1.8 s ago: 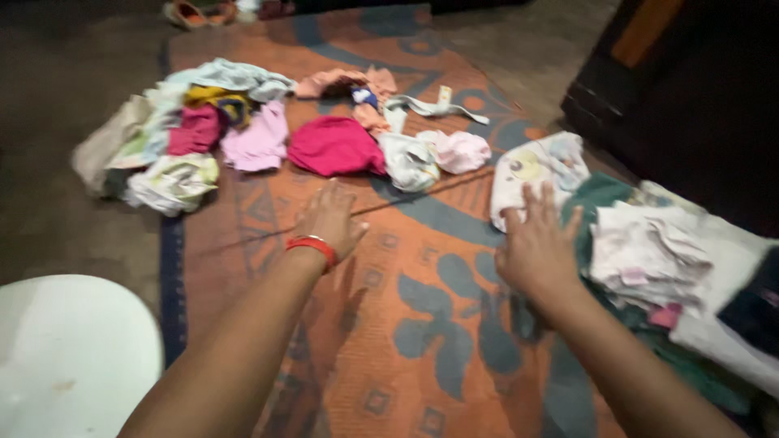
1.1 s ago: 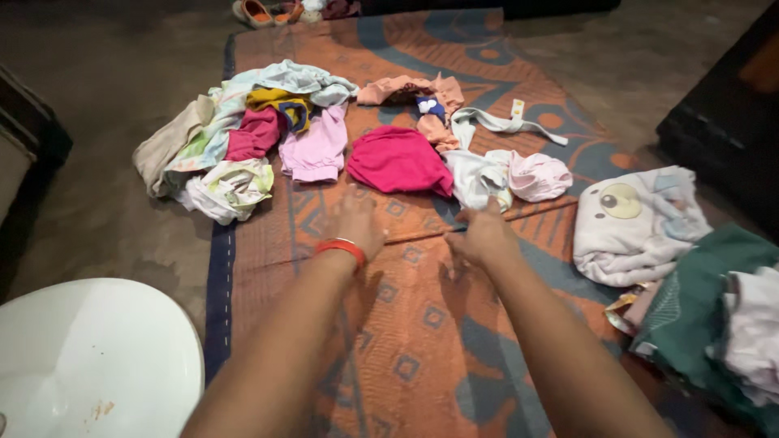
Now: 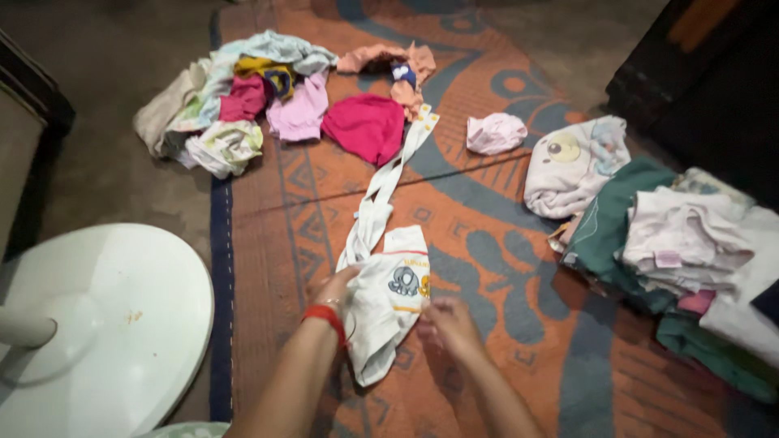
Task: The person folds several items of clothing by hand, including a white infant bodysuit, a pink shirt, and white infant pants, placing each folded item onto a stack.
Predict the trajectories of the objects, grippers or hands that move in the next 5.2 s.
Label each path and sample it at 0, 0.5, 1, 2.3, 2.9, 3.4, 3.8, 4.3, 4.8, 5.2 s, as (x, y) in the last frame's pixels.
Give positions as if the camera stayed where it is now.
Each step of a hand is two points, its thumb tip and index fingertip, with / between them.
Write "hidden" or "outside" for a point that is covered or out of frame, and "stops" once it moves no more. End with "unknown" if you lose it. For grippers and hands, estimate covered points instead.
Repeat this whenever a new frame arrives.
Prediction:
white infant overalls with elephant print: (387, 298) (406, 260) (425, 274) (423, 267) (392, 289) (402, 318) (455, 181) (431, 283) (429, 288) (403, 267)
left hand: (359, 269)/(361, 284) (367, 247)/(353, 217) (420, 262)/(441, 246) (431, 321)/(397, 309) (427, 310)/(418, 281) (369, 300)/(377, 292) (381, 211)/(400, 201) (367, 298)/(365, 274) (357, 292)/(345, 264) (415, 293)/(404, 261)
right hand: (420, 303)/(419, 307) (448, 264)/(449, 274) (412, 300)/(428, 270) (445, 303)/(467, 285) (462, 286)/(461, 271) (436, 338)/(437, 317) (527, 272)/(508, 242) (478, 293)/(482, 265) (491, 293)/(517, 278) (464, 305)/(461, 301)

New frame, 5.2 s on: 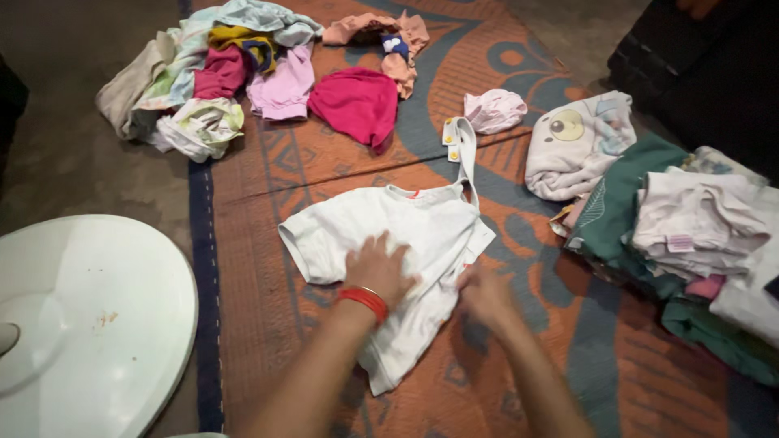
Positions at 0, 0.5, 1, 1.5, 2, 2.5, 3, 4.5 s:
white infant overalls with elephant print: (402, 253) (394, 256) (413, 261) (412, 279) (432, 263) (427, 264) (431, 266) (428, 255)
left hand: (416, 282)/(404, 247) (400, 346)/(399, 254) (405, 297)/(390, 274) (372, 259)/(372, 232) (396, 331)/(381, 289) (366, 261)/(370, 247) (384, 294)/(381, 247) (408, 346)/(400, 320)
right hand: (468, 293)/(463, 289) (481, 239)/(471, 230) (532, 260)/(528, 246) (489, 291)/(489, 269) (521, 315)/(528, 262) (546, 271)/(552, 267) (502, 270)/(500, 262) (504, 314)/(505, 304)

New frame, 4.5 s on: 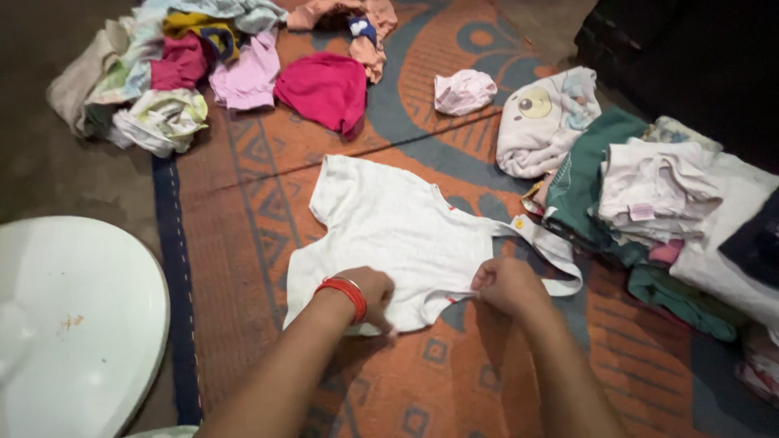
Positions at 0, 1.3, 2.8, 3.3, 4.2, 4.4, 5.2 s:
white infant overalls with elephant print: (402, 243) (397, 242) (404, 270) (406, 273) (377, 252) (373, 249) (365, 247)
left hand: (384, 335)/(376, 309) (335, 286)/(331, 275) (338, 213)/(346, 208) (356, 262)/(351, 235) (358, 261)/(347, 222) (356, 259)/(345, 221) (422, 245)/(436, 257)
right hand: (479, 297)/(479, 288) (442, 304)/(433, 293) (478, 262)/(486, 239) (503, 297)/(489, 270) (526, 300)/(545, 286) (583, 279)/(594, 284) (465, 251)/(467, 193)

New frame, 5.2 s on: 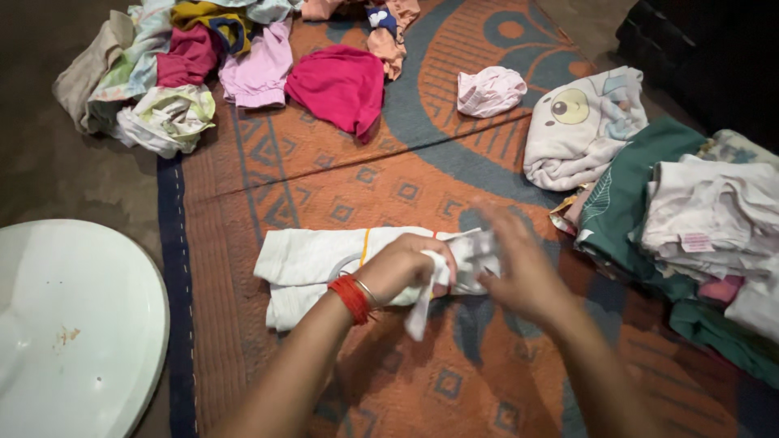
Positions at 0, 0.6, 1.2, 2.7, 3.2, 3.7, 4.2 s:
white infant overalls with elephant print: (371, 268) (369, 273) (384, 270) (418, 315) (404, 325) (415, 317) (419, 310)
left hand: (435, 269)/(450, 283) (411, 275)/(423, 270) (385, 309)/(379, 257) (406, 288)/(414, 266) (400, 294)/(386, 245) (411, 290)/(421, 257) (409, 293)/(377, 287)
right hand: (483, 275)/(487, 209) (475, 266)/(485, 227) (486, 275)/(537, 231) (447, 281)/(460, 248) (433, 288)/(467, 250) (432, 289)/(442, 244) (441, 300)/(490, 285)

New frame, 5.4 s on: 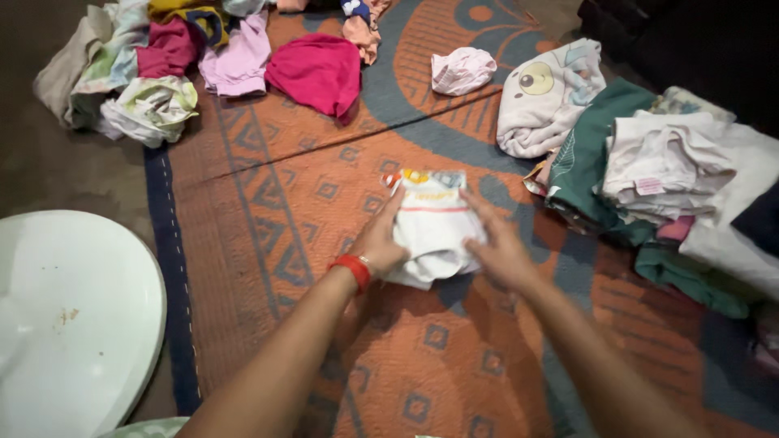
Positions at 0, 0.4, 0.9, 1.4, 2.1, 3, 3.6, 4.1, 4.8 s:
white infant overalls with elephant print: (432, 227) (606, 134) (666, 145) (659, 147) (659, 154) stops
bright pink garment with white print: (315, 74) (315, 74) (315, 74) (315, 74) (315, 74) (287, 97) (367, 220) (376, 229) (415, 260)
left hand: (405, 253)/(398, 185) (555, 158)/(575, 77) (644, 160)/(670, 122) (627, 163)/(663, 130) (374, 73)/(349, 14) (246, 159)/(211, 101) (331, 255)/(315, 234) (353, 245)/(330, 240) (377, 236)/(383, 214)
right hand: (460, 240)/(459, 184) (661, 158)/(655, 106) (690, 174)/(688, 122) (688, 165)/(687, 119) (479, 103)/(505, 55) (309, 150)/(292, 165) (446, 263)/(455, 252) (423, 249)/(429, 231) (412, 240)/(429, 208)

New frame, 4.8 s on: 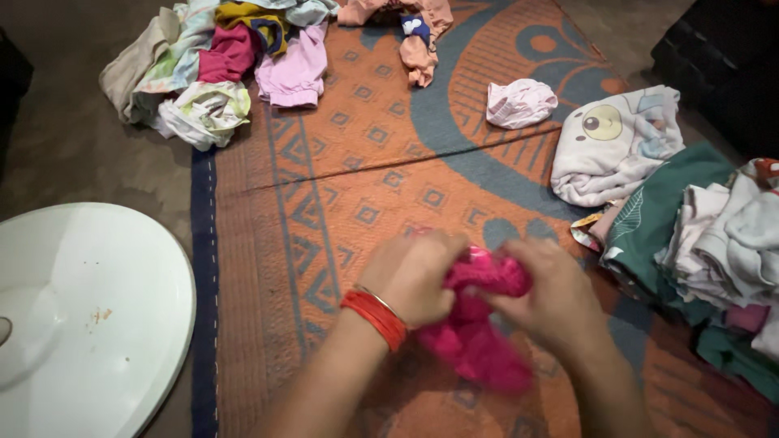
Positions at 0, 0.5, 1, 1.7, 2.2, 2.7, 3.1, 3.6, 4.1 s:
bright pink garment with white print: (475, 310) (496, 194) (450, 224) (451, 246) (465, 145) (444, 233) (431, 240) (434, 211) (435, 233)
left hand: (446, 289)/(455, 265) (399, 201)/(420, 171) (406, 304)/(416, 249) (404, 226)/(398, 209) (371, 82)/(390, 61) (362, 266)/(357, 261) (400, 290)/(398, 277) (400, 265)/(395, 262) (405, 281)/(398, 268)
right hand: (480, 294)/(501, 262) (574, 227)/(603, 206) (452, 313)/(466, 265) (534, 295)/(533, 287) (638, 154)/(645, 136) (478, 321)/(474, 309) (453, 350)/(457, 295) (459, 336)/(455, 277) (512, 276)/(545, 262)

